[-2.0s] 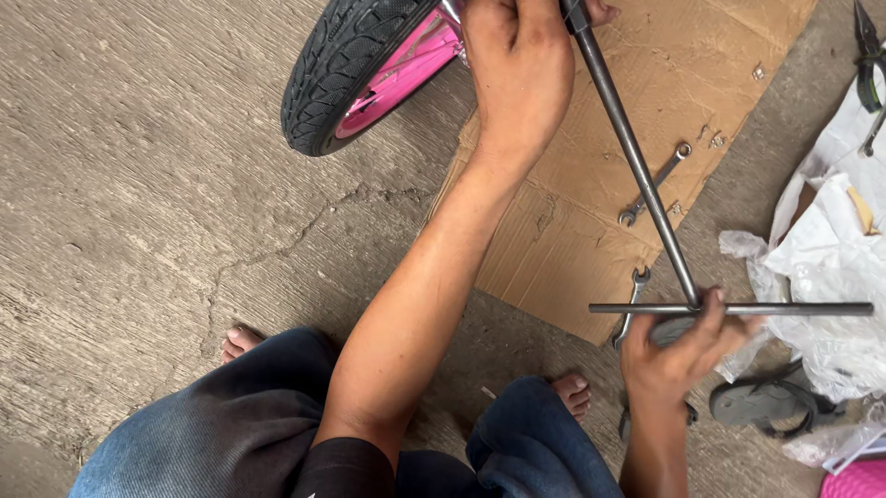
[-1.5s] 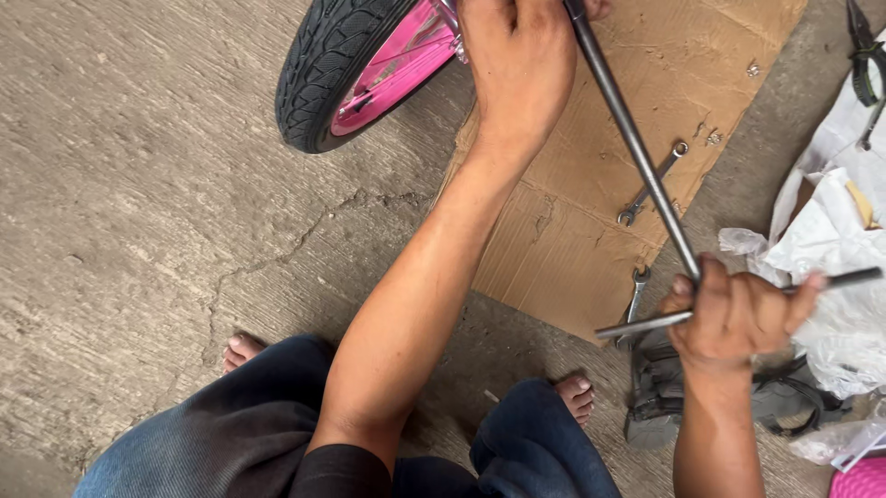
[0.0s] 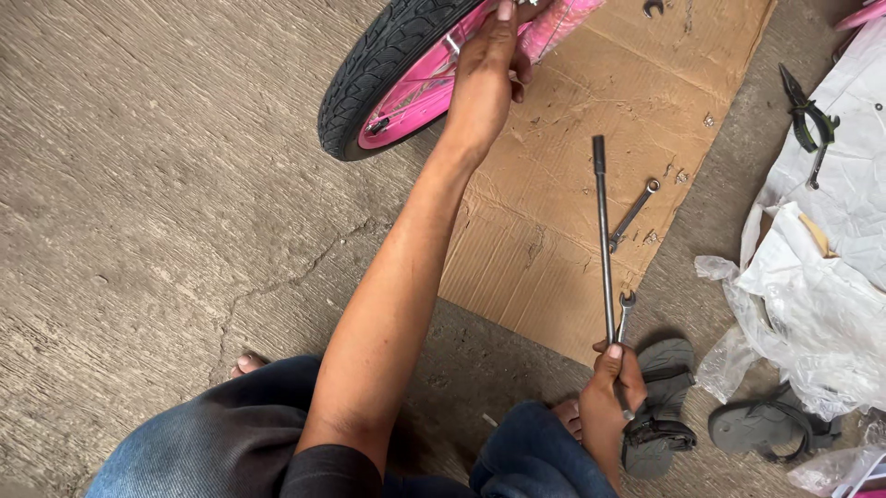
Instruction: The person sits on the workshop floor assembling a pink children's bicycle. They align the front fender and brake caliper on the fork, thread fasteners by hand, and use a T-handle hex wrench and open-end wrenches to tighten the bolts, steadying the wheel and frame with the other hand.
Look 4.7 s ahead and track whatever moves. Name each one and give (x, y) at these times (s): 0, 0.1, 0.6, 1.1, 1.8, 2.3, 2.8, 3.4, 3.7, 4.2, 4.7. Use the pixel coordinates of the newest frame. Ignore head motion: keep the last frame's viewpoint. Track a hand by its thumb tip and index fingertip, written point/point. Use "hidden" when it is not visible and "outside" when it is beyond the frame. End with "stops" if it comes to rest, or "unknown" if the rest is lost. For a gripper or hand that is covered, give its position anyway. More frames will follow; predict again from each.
T-handle socket wrench: (606, 263) (613, 263) (561, 276) (561, 267) (576, 278) (751, 488) outside outside outside outside outside
pink children's bicycle: (422, 76) (422, 77) (527, 25) (526, 37) (615, 91) (737, 249) (631, 191) (653, 242) stops
left hand: (503, 10)/(542, 9) (504, 15)/(540, 6) (444, 64)/(456, 63) (490, 163)/(471, 94) (657, 282)/(641, 208) (670, 384)/(690, 338) (754, 258)/(779, 205) (726, 290)/(751, 311) (767, 293)/(781, 311) (765, 297)/(785, 315) (753, 292)/(784, 318)
right hand: (615, 347)/(599, 347) (620, 346)/(601, 346) (558, 339)/(570, 335) (549, 342)/(570, 324) (560, 332)/(563, 316) outside outside outside outside outside outside

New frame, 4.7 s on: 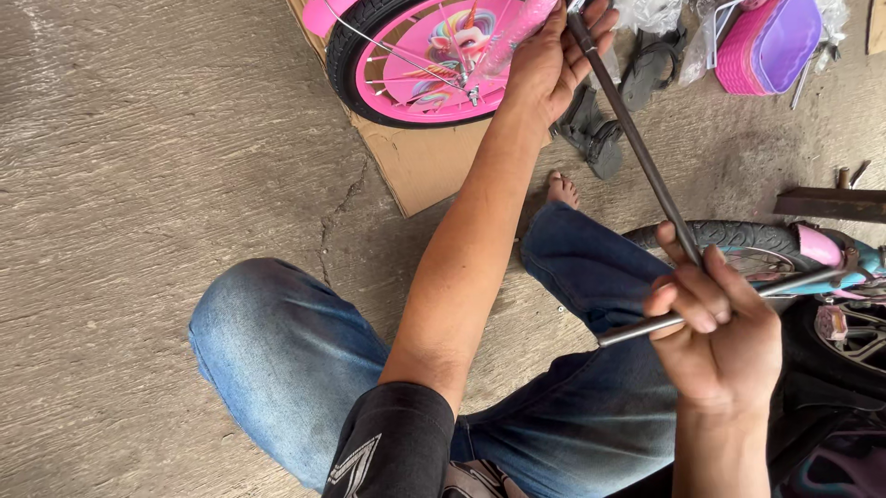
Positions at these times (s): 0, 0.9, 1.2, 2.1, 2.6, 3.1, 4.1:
T-handle socket wrench: (648, 166) (593, 166) (588, 175) (555, 183) (531, 193) (570, 265) (747, 57)
pink children's bicycle: (478, 48) (478, 48) (478, 48) (478, 48) (478, 48) (478, 48) (475, 8)
left hand: outside outside (537, 1)/(558, 9) (562, 94)/(553, 117) (531, 92)/(561, 84) (525, 114)/(528, 106) (489, 28)/(488, 27)
right hand: (717, 255)/(669, 230) (596, 257)/(599, 231) (594, 267)/(616, 226) (563, 332)/(539, 272) (563, 364)/(504, 289) (580, 346)/(548, 333) (740, 137)/(722, 137)

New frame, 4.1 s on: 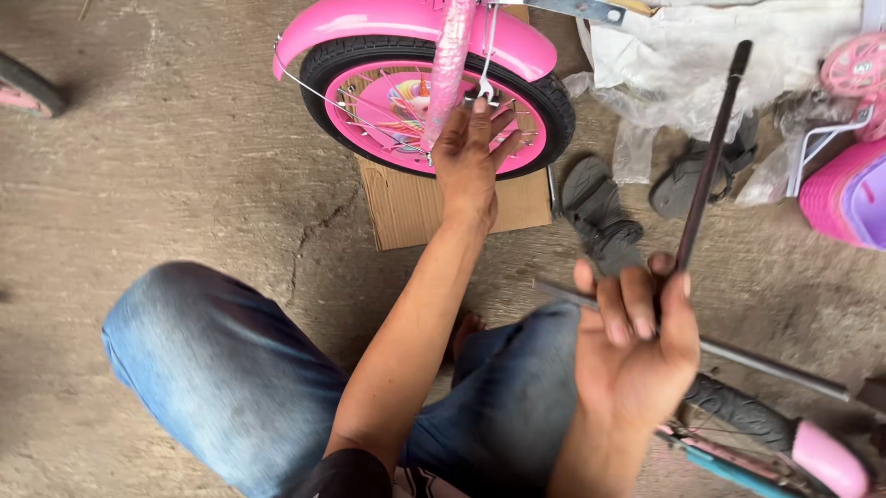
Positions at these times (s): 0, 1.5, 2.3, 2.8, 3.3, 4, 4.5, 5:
T-handle socket wrench: (700, 194) (659, 106) (586, 30) (590, 33) (580, 36) (578, 41) (565, 44) (576, 71)
pink children's bicycle: (440, 83) (449, 100) (450, 83) (456, 85) (446, 89) (442, 94) (438, 94) (439, 103)
left hand: (481, 103)/(491, 101) (498, 112)/(492, 95) (486, 72)/(474, 61) (487, 87)/(479, 77) (479, 81)/(474, 72) (481, 92)/(472, 79) stops
right hand: (681, 282)/(654, 275) (629, 153)/(617, 154) (569, 61)/(567, 62) (572, 57)/(570, 50) (567, 61)/(570, 55) (559, 67)/(566, 55) (550, 71)/(555, 59) (558, 70)/(553, 75)

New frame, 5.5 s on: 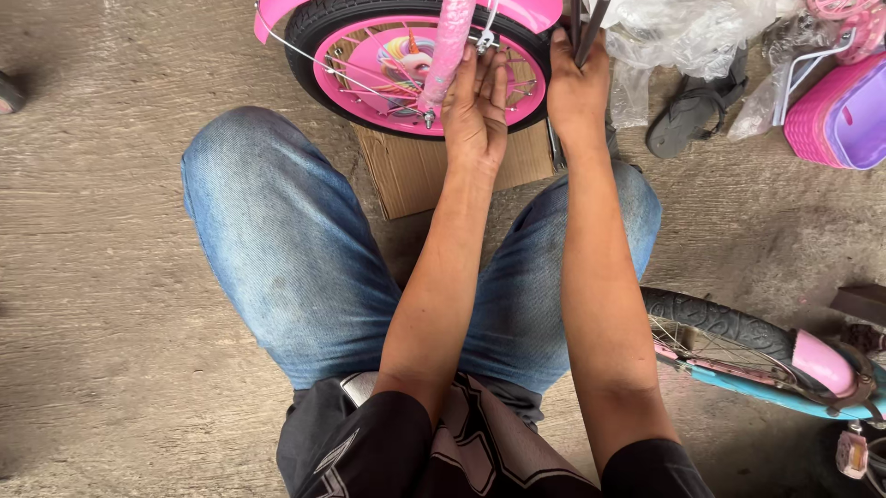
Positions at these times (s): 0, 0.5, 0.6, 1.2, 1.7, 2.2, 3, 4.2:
T-handle socket wrench: (581, 21) (577, 41) (578, 44) (576, 44) (575, 48) stops

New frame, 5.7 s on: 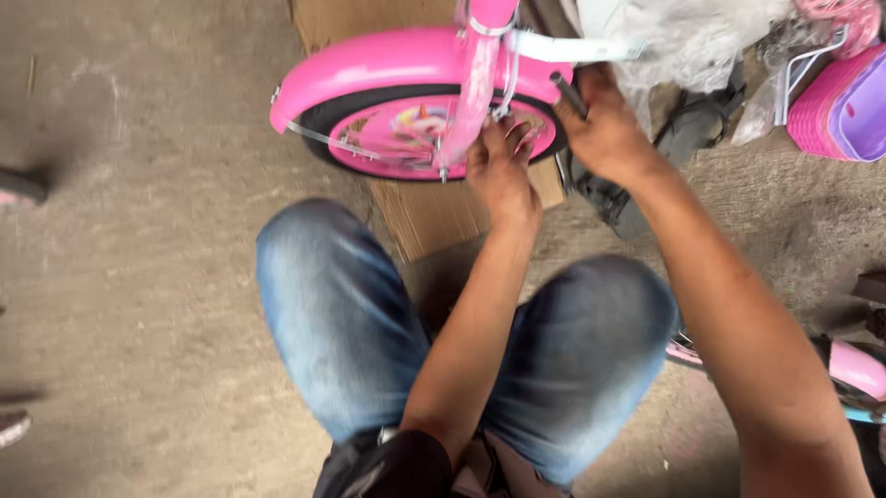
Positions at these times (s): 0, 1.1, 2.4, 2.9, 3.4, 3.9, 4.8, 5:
T-handle socket wrench: (570, 90) (521, 274) (511, 277) (512, 276) (499, 260) stops
pink children's bicycle: (457, 97) (439, 111) (443, 129) (434, 131) (427, 121) (437, 110) (456, 105) (463, 117)
left hand: (485, 110)/(497, 105) (469, 122)/(484, 109) (490, 120)/(507, 108) (481, 120)/(492, 110) (466, 107)/(481, 99) (473, 103)/(495, 92) (459, 76)/(490, 91) (470, 82)/(502, 98)
right hand: (555, 94)/(569, 63) (545, 387)/(545, 388) (508, 370)/(519, 377) (534, 361)/(501, 366) (535, 408)/(539, 382) (509, 349)/(521, 318) (487, 361)/(510, 321) (494, 360)/(516, 320)

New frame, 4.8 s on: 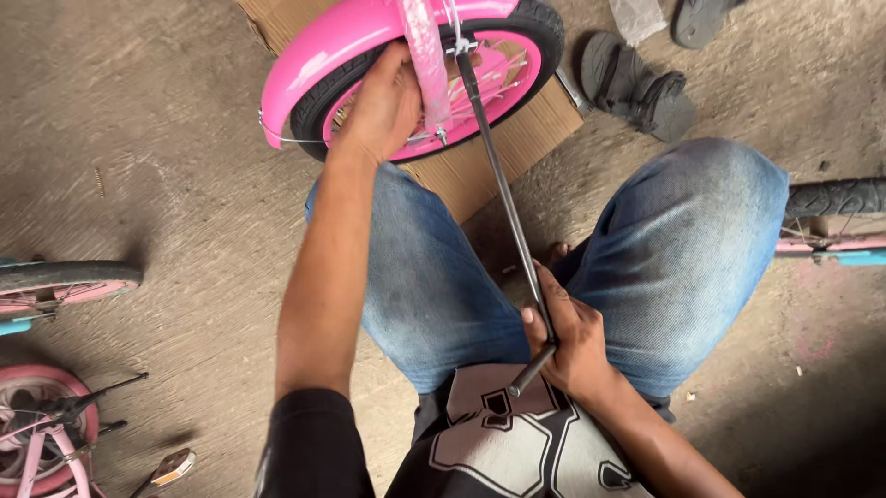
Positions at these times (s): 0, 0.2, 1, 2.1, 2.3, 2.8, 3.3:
pink children's bicycle: (422, 72) (430, 81) (431, 80) (430, 86) (432, 88) (434, 89) (436, 94)
left hand: (413, 42)/(452, 45) (422, 44)/(462, 46) (433, 50)/(467, 46) (429, 55)/(451, 60) stops
right hand: (528, 307)/(539, 262) (535, 304)/(545, 259) (533, 305)/(541, 262) (539, 302)/(546, 263) (547, 303)/(554, 264) (545, 300)/(555, 261) (541, 310)/(553, 266)

